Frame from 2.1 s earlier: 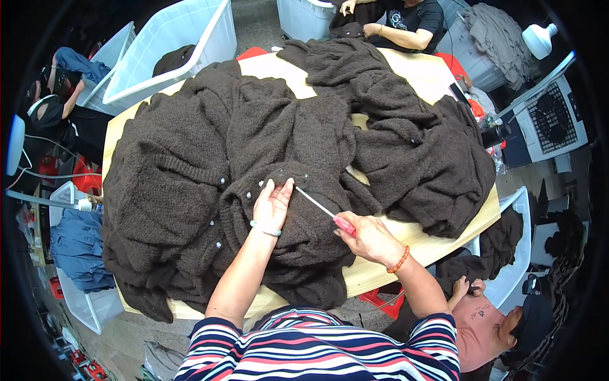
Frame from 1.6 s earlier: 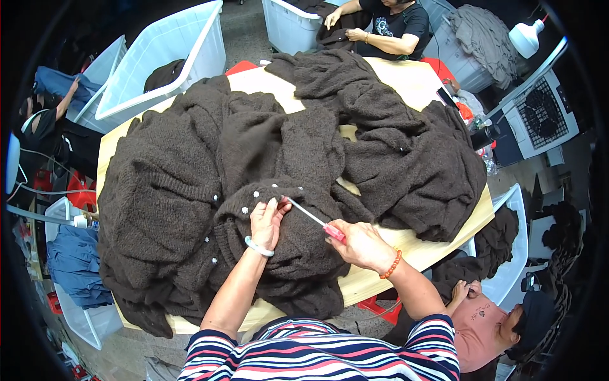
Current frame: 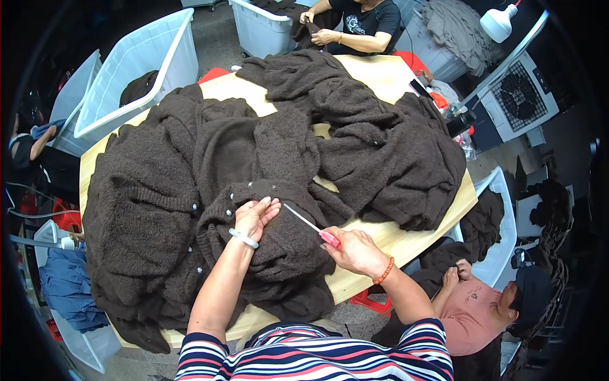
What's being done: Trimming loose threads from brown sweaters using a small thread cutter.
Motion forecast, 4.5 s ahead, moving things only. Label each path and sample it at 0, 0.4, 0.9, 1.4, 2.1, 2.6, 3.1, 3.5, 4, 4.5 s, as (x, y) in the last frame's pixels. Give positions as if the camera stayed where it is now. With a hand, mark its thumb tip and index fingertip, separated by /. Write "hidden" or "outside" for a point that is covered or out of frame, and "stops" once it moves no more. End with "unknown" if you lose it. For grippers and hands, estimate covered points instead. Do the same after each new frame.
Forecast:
red-handled air gun tool: (328, 238) (320, 249) (301, 266) (324, 178) (325, 232) (369, 120) (360, 265) (330, 315) (314, 315) (320, 319)
brown knit sweater: (262, 200) (262, 201) (272, 200) (265, 204) (276, 201) (273, 155) (350, 119) stops
brown knit sweater: hidden hidden hidden hidden hidden hidden (277, 198) (274, 209) (269, 212) (273, 207)
left hand: (268, 197)/(270, 201) (266, 204)/(267, 207) (222, 187)/(226, 187) (256, 281)/(254, 269) (298, 358)/(307, 347) (156, 312)/(135, 300) (272, 278)/(265, 269) (269, 263)/(273, 258) (265, 273)/(271, 262) (270, 265)/(275, 258)
right hand: (326, 246)/(328, 236) (318, 258)/(317, 244) (297, 276)/(293, 263) (322, 190)/(321, 166) (312, 244)/(321, 228) (351, 147)/(348, 122) (351, 273)/(355, 258) (325, 323)/(325, 305) (312, 321)/(312, 305) (320, 324)/(320, 308)

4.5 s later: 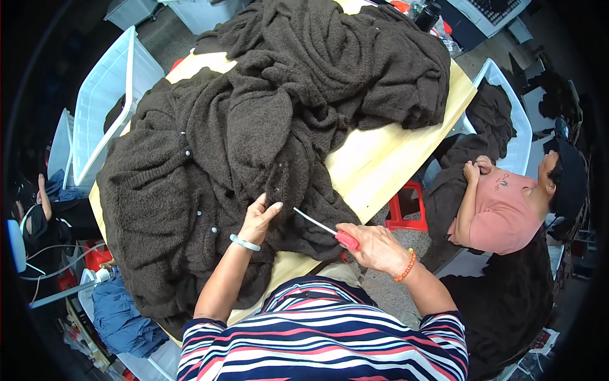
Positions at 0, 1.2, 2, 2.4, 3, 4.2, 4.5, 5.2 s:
red-handled air gun tool: (345, 239) (357, 210) (348, 218) (360, 217) (359, 241) (337, 199) (325, 208) (430, 35)
brown knit sweater: (262, 143) (264, 132) (261, 135) (262, 141) (264, 144) (255, 133) (265, 128) (398, 54)
left hand: (279, 201)/(282, 192) (291, 183)/(291, 185) (290, 193)/(290, 190) (304, 204)/(291, 190) (281, 191)/(291, 188) (257, 175)/(249, 164) (267, 171)/(258, 151) (334, 179)/(331, 153)
right hand: (346, 246)/(341, 228) (357, 219)/(355, 205) (352, 222)/(348, 210) (362, 223)/(356, 210) (363, 243)/(358, 233) (341, 209)/(336, 197) (334, 213)/(326, 201) (420, 39)/(418, 41)

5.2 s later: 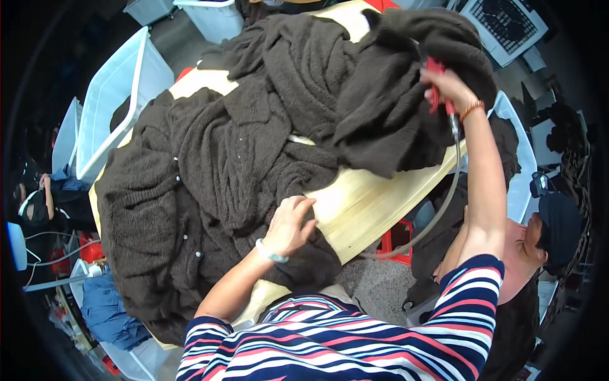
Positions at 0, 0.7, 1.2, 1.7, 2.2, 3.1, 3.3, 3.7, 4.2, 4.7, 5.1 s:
red-handled air gun tool: (435, 74) (340, 239) (333, 261) (343, 258) (348, 268) (338, 192) (363, 196) (326, 188) (264, 211) (327, 198) (278, 238)
brown knit sweater: (400, 90) (404, 109) stops
brown knit sweater: (300, 229) (294, 225) (299, 226) (302, 225) (302, 222) (300, 224) (304, 222) (299, 229) (310, 211) (317, 237) (315, 225)
brown knit sweater: (238, 143) (238, 143) (238, 143) (238, 143) (238, 143) (228, 156) (225, 151) (235, 163) stops
left hand: (313, 224)/(313, 199) (285, 212)/(282, 209) (292, 224)/(291, 222) (300, 216)/(289, 205) (308, 232)/(308, 229) (229, 220)/(223, 215) (211, 207)/(208, 210) (278, 266)/(274, 255) (300, 276)/(304, 263) (276, 290)/(281, 279) (289, 306)/(299, 299)
right hand: (423, 79)/(422, 80) (340, 247)/(339, 236) (335, 267)/(334, 254) (343, 265)/(341, 250) (352, 271)/(352, 260) (335, 201)/(335, 189) (358, 203)/(358, 190) (320, 198)/(320, 188) (263, 231)/(259, 207) (324, 211)/(330, 200) (275, 252)/(283, 234)

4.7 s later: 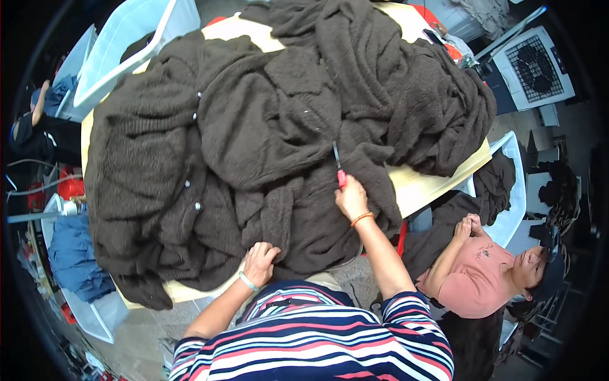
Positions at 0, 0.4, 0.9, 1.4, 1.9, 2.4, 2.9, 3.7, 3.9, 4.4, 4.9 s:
red-handled air gun tool: (342, 178) (286, 207) (374, 162) (383, 215) (345, 272) (328, 282) (340, 265) (320, 292) (323, 281) (317, 275) (317, 289)
brown knit sweater: (324, 214) (325, 203) (309, 218) (324, 208) (331, 198) (331, 202) (329, 202) (325, 206) (327, 205) (327, 202) (317, 214)
left hand: (268, 262)/(277, 251) (276, 281)/(288, 276) (261, 265)/(274, 249) (307, 252)/(315, 237) (312, 229)/(323, 210) (300, 235)/(312, 225) (293, 220)/(301, 205) (291, 260)/(292, 232) (292, 257)/(292, 232) (283, 225)/(286, 215) (262, 259)/(257, 239)
right hand: (336, 190)/(343, 181) (279, 221)/(293, 204) (353, 171)/(361, 156) (370, 214)/(372, 207) (337, 282)/(341, 270) (329, 287)/(330, 276) (336, 270)/(338, 256) (324, 295)/(322, 285) (323, 287)/(323, 276) (320, 278)/(321, 270) (320, 297)/(318, 286)

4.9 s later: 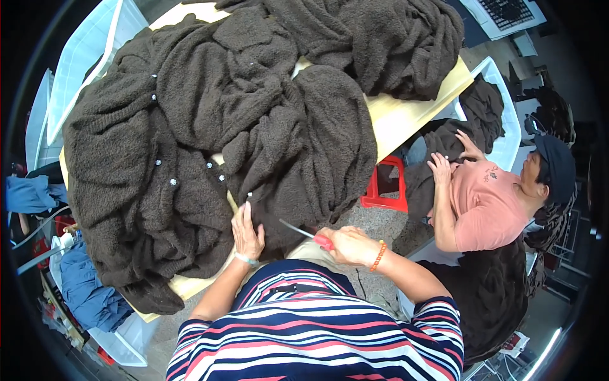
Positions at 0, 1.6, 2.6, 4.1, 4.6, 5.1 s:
red-handled air gun tool: (323, 241) (344, 188) hidden (332, 143) (307, 159) (300, 150)
brown knit sweater: (304, 162) (298, 157) (330, 159) (294, 175) stops
brown knit sweater: (224, 78) (224, 78) (224, 78) (233, 66) (229, 75) (228, 74)
left hand: (259, 225)/(247, 204) (302, 219)/(295, 194) (229, 223)/(237, 192) (253, 123)/(254, 110) (257, 127)/(257, 120) (245, 96)/(248, 99)
right hand: (328, 249)/(323, 238) (330, 199)/(327, 185) (382, 182)/(381, 160) (331, 150)/(322, 130) (308, 165)/(305, 149) (298, 156)/(298, 135)

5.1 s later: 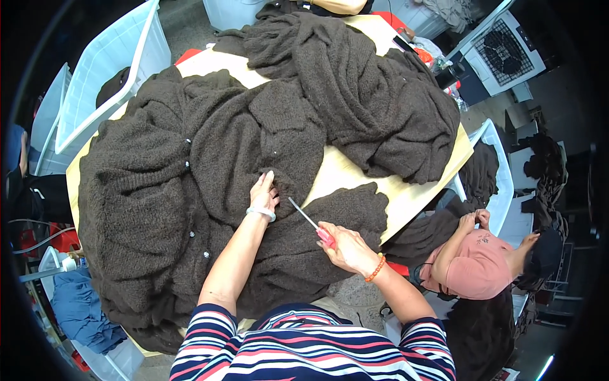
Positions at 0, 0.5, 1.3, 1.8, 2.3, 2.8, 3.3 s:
red-handled air gun tool: (325, 237) (320, 228) (330, 222) (330, 207) (332, 197) (323, 207) (325, 220)
brown knit sweater: (259, 148) (261, 148) (262, 145) (260, 134) (263, 135) (264, 139) (266, 146)
left hand: (272, 171)/(273, 171) (278, 192)/(278, 190) (281, 186)/(280, 183) (271, 166)/(274, 164) (290, 160)/(289, 161) (281, 168)/(281, 163) (279, 182)/(280, 179)
right hand: (324, 243)/(324, 223) (320, 234)/(322, 226) (326, 229)/(325, 213) (324, 214)/(321, 198) (328, 202)/(328, 189) (324, 214)/(323, 205) (323, 230)/(324, 220)

